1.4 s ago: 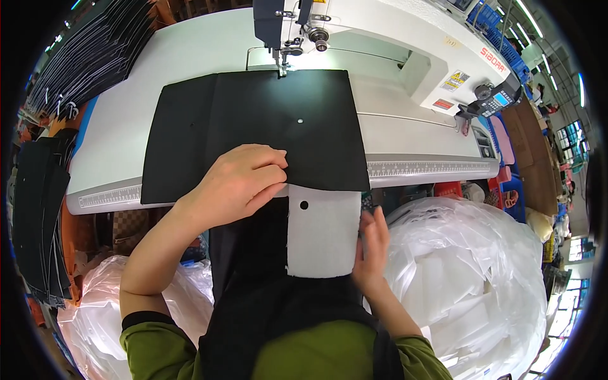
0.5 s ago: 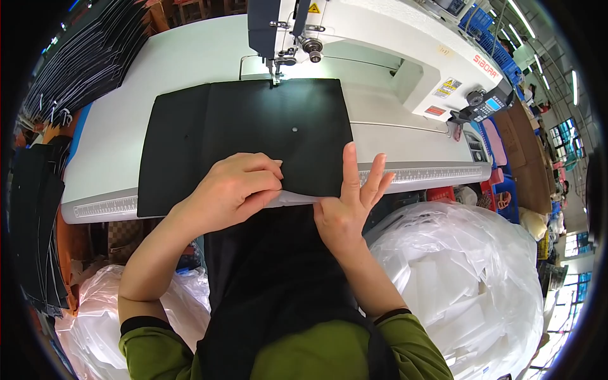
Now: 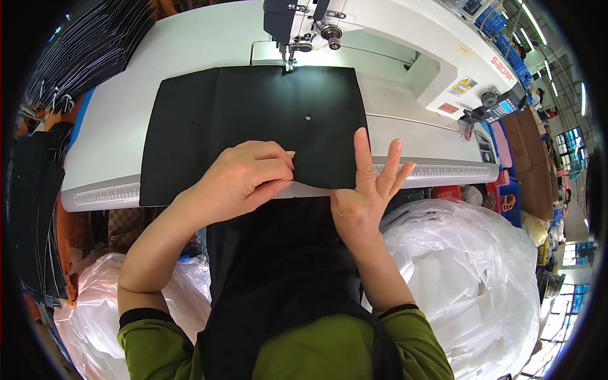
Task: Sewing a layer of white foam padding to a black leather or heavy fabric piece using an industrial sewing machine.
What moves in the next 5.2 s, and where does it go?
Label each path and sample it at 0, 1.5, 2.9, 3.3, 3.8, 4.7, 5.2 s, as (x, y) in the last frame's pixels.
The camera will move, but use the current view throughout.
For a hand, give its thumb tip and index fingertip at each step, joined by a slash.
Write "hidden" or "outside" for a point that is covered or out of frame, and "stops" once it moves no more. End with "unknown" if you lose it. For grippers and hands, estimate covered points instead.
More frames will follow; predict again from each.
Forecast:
black fabric panel: (255, 128) (248, 127) (246, 90) (245, 75) (240, 61) (246, 37) (243, 39)
left hand: (280, 184)/(280, 182) (280, 139)/(283, 116) (273, 135)/(278, 115) (275, 114)/(276, 99) (271, 92)/(278, 79) (267, 65)/(271, 60) (271, 64)/(272, 58)
right hand: (335, 177)/(340, 191) (309, 176)/(295, 162) (307, 141)/(296, 130) (306, 123)/(294, 113) (305, 108)/(294, 99) (314, 104)/(308, 95) (322, 92)/(315, 79)

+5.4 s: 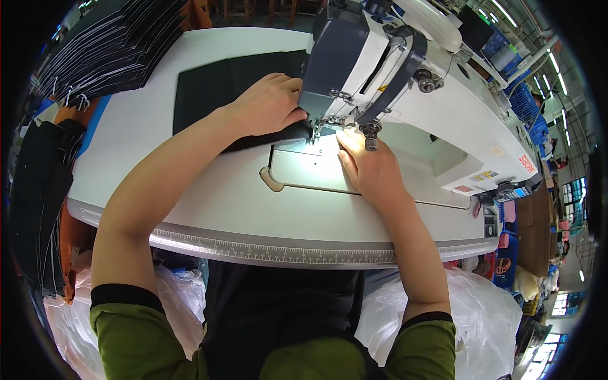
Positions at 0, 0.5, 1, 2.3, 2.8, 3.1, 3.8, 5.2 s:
black fabric panel: (257, 90) (234, 199) (236, 210) (243, 198) (242, 179) (243, 165) (250, 132) (264, 72)
left hand: (296, 111)/(298, 102) (253, 197)/(248, 193) (297, 176)/(303, 160) (298, 190)/(305, 171) (294, 195)/(304, 179) (291, 196)/(303, 180) (295, 206)/(302, 193) (297, 128)/(301, 123)
right hand: (347, 157)/(345, 141) (288, 271)/(271, 236) (281, 268)/(271, 250) (306, 262)/(296, 247) (307, 264)/(296, 246) (304, 266)/(294, 247) (300, 259)/(298, 242) (306, 227)/(308, 203)

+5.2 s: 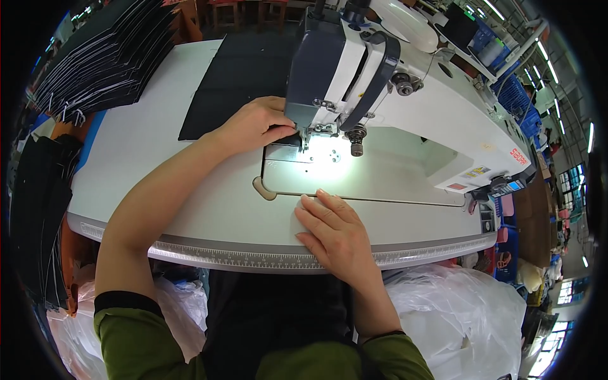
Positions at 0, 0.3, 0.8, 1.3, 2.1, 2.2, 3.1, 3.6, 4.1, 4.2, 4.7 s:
black fabric panel: (252, 84) (248, 83) (257, 92) outside (85, 34) (78, 44) (78, 44) (78, 44) (78, 44) (78, 44) hidden
black fabric panel: (40, 214) (40, 214) (40, 214) (40, 214) (40, 214) (40, 214) (40, 200) (135, 188) (153, 172) (150, 175) (159, 176)
left hand: (286, 137)/(290, 132) (287, 136)/(292, 130) (228, 48)/(230, 58) unknown
right hand: (299, 233)/(300, 210) (302, 237)/(303, 213) (330, 248)/(331, 234) (335, 239)/(334, 227) (341, 234)/(340, 222) (340, 232)/(340, 219) (345, 230)/(343, 217) (239, 243)/(220, 227) (232, 211)/(211, 196) (235, 209)/(213, 197) (257, 186)/(245, 186)

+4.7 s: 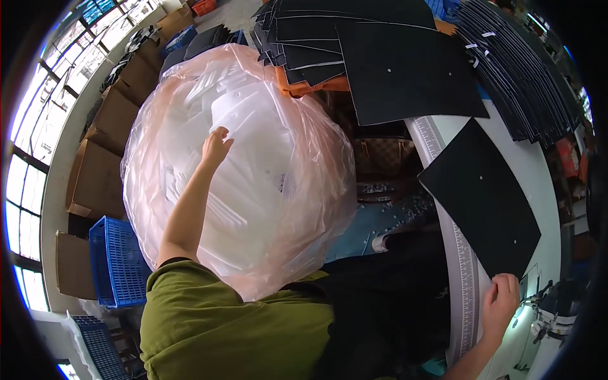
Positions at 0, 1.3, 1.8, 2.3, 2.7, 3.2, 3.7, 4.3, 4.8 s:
black fabric panel: (486, 199) (495, 210) (493, 209) (494, 211) (494, 213) (494, 211) (502, 209) (501, 202) (492, 198)
white foam pad: (237, 119) (437, 300) (374, 301) (368, 300) (369, 299) (371, 297) (410, 234) (454, 224) (456, 219)
white foam pad: hidden (329, 204) (329, 204) (329, 204) (329, 204) (329, 204) (329, 204) (329, 204) (282, 181)
left hand: (229, 140)/(227, 135) (438, 211)/(456, 198) (435, 205)/(446, 193) (442, 212)/(453, 202) (444, 205)/(450, 201) (443, 195)/(452, 196) (453, 202)/(465, 199) (420, 215)/(434, 206) (293, 228)/(313, 218)
right hand: (494, 286)/(495, 278) (446, 310)/(457, 304) (418, 314)/(425, 310) (418, 315)/(424, 309) unknown

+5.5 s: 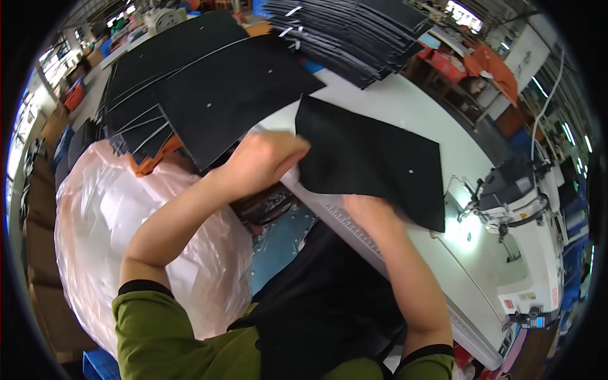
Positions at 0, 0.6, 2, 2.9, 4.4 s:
black fabric panel: (371, 157) (366, 156) (364, 152) (395, 247) (435, 268)
left hand: (296, 158)/(300, 150) (331, 136)/(338, 127) (334, 123)/(338, 117) (375, 230)/(392, 202) (436, 251)/(447, 226)
right hand: (343, 179)/(346, 151) (347, 154)/(360, 138) (349, 146)/(358, 125) (412, 267)/(422, 243) (459, 238)/(454, 223)

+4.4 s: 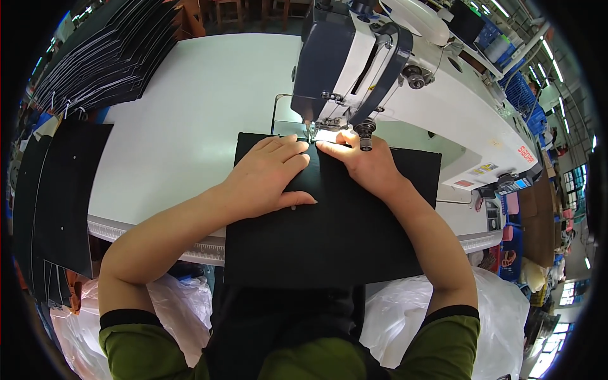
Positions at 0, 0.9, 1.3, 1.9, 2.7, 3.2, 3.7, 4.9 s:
black fabric panel: (328, 211) (331, 206) (329, 212) (334, 201) (332, 201) (333, 185) (333, 163) (337, 131)
left hand: (309, 197)/(303, 162) (311, 192)/(305, 161) (307, 198)/(307, 166) (299, 230)/(306, 205) (285, 274)/(296, 258) (274, 248)/(291, 237) (273, 221)/(293, 210) (279, 162)/(292, 153)
right hand: (341, 155)/(322, 144) (358, 136)/(365, 130) (356, 141)/(362, 134) (318, 287)/(317, 271) (324, 263)/(310, 250) (327, 248)/(309, 233) (329, 223)/(311, 207) (335, 170)/(322, 161)

